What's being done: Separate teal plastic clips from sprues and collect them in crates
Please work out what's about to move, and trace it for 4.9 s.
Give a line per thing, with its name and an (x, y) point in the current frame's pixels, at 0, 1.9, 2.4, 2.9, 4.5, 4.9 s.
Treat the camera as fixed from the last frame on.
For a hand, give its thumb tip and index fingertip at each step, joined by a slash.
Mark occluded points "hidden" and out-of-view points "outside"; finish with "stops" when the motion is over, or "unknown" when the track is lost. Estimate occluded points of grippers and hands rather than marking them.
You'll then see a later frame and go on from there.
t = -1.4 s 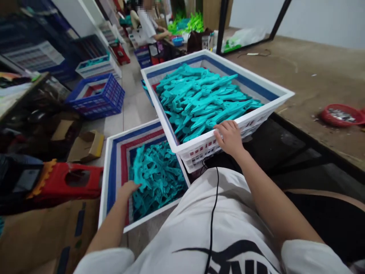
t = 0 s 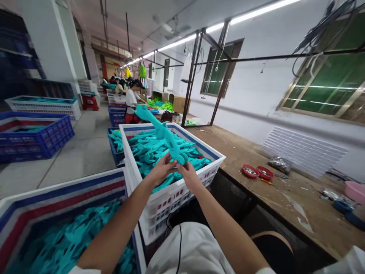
long teal plastic part: (161, 132) (246, 154) stops
long teal plastic part: hidden hidden (167, 145) (87, 168) hidden hidden
long teal plastic part: hidden hidden (182, 149) (212, 144) (233, 149) (233, 149)
long teal plastic part: hidden hidden hidden hidden (183, 136) (160, 145)
left hand: (181, 163)/(178, 154) (180, 159)/(174, 159) (184, 162)/(182, 163) (133, 164)/(128, 173) (186, 161)/(180, 156) (183, 180)/(176, 168)
right hand: (177, 163)/(175, 159) (200, 171)/(199, 167) (171, 175)/(176, 162) (202, 153)/(200, 151) unknown

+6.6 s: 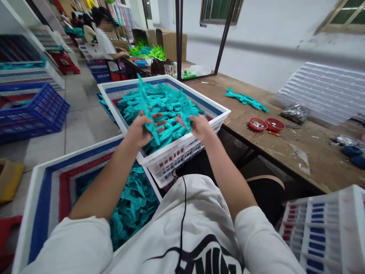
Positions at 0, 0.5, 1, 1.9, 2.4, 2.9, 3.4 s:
long teal plastic part: (147, 110) (100, 152) hidden hidden hidden hidden hidden
long teal plastic part: hidden hidden (181, 101) (127, 87) (72, 159) hidden hidden
long teal plastic part: hidden hidden (182, 98) (131, 84) (219, 98) stops
left hand: (153, 118)/(152, 108) (182, 128)/(180, 122) (180, 104)/(175, 103) (170, 123)/(160, 116) (107, 116)/(111, 114) (178, 133)/(175, 128) (168, 116)/(166, 117)
right hand: (185, 110)/(182, 108) (186, 125)/(185, 125) (188, 113)/(193, 105) (158, 135)/(159, 122) (188, 114)/(189, 119) (190, 120)/(190, 124) (157, 131)/(169, 124)

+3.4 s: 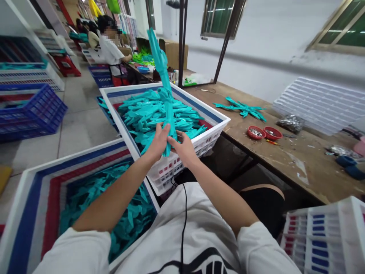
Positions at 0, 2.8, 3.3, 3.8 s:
left hand: (171, 125)/(168, 125) (120, 143)/(95, 141) unknown
right hand: (160, 139)/(171, 132) (189, 130)/(191, 135) (192, 129)/(193, 134) (165, 145)/(172, 122)

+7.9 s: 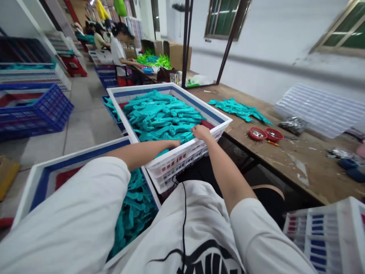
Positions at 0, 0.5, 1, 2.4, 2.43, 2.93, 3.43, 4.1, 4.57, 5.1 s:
long teal plastic part: hidden (159, 96) (130, 122) hidden hidden hidden hidden hidden hidden hidden
long teal plastic part: hidden (161, 93) (179, 85) hidden hidden hidden hidden hidden hidden hidden
long teal plastic part: hidden hidden hidden hidden hidden (138, 77) (119, 98) (116, 118) (45, 137) hidden
long teal plastic part: hidden hidden hidden hidden hidden (139, 74) (121, 95) (136, 112) (220, 102) hidden
right hand: (192, 128)/(193, 132) (172, 140)/(175, 121) (199, 112)/(186, 112) (186, 125)/(189, 135) (187, 125)/(189, 135) (169, 138)/(176, 119) (169, 136)/(168, 125) (176, 140)/(170, 136) (198, 123)/(198, 127) (198, 127)/(198, 134)

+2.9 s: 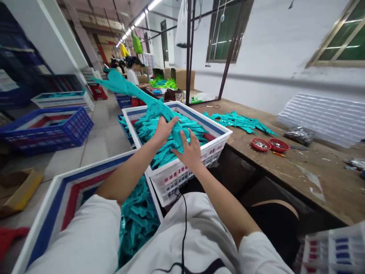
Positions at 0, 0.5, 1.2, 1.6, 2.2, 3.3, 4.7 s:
long teal plastic part: (145, 100) (130, 118) (126, 133) (69, 150) hidden hidden hidden
long teal plastic part: (147, 98) (131, 115) (143, 128) (218, 116) hidden hidden hidden
long teal plastic part: hidden hidden hidden hidden hidden (148, 82) (159, 134)
left hand: (180, 116)/(173, 118) (174, 135)/(164, 125) (164, 155)/(154, 136) (119, 162)/(115, 159) (157, 146)/(161, 137) (137, 95)/(128, 87) (178, 158)/(174, 147)
right hand: (171, 150)/(177, 133) (170, 148)/(170, 138) (176, 151)/(172, 148) (199, 136)/(199, 140) (199, 140)/(200, 146) (175, 139)/(174, 145) (173, 171)/(179, 154)

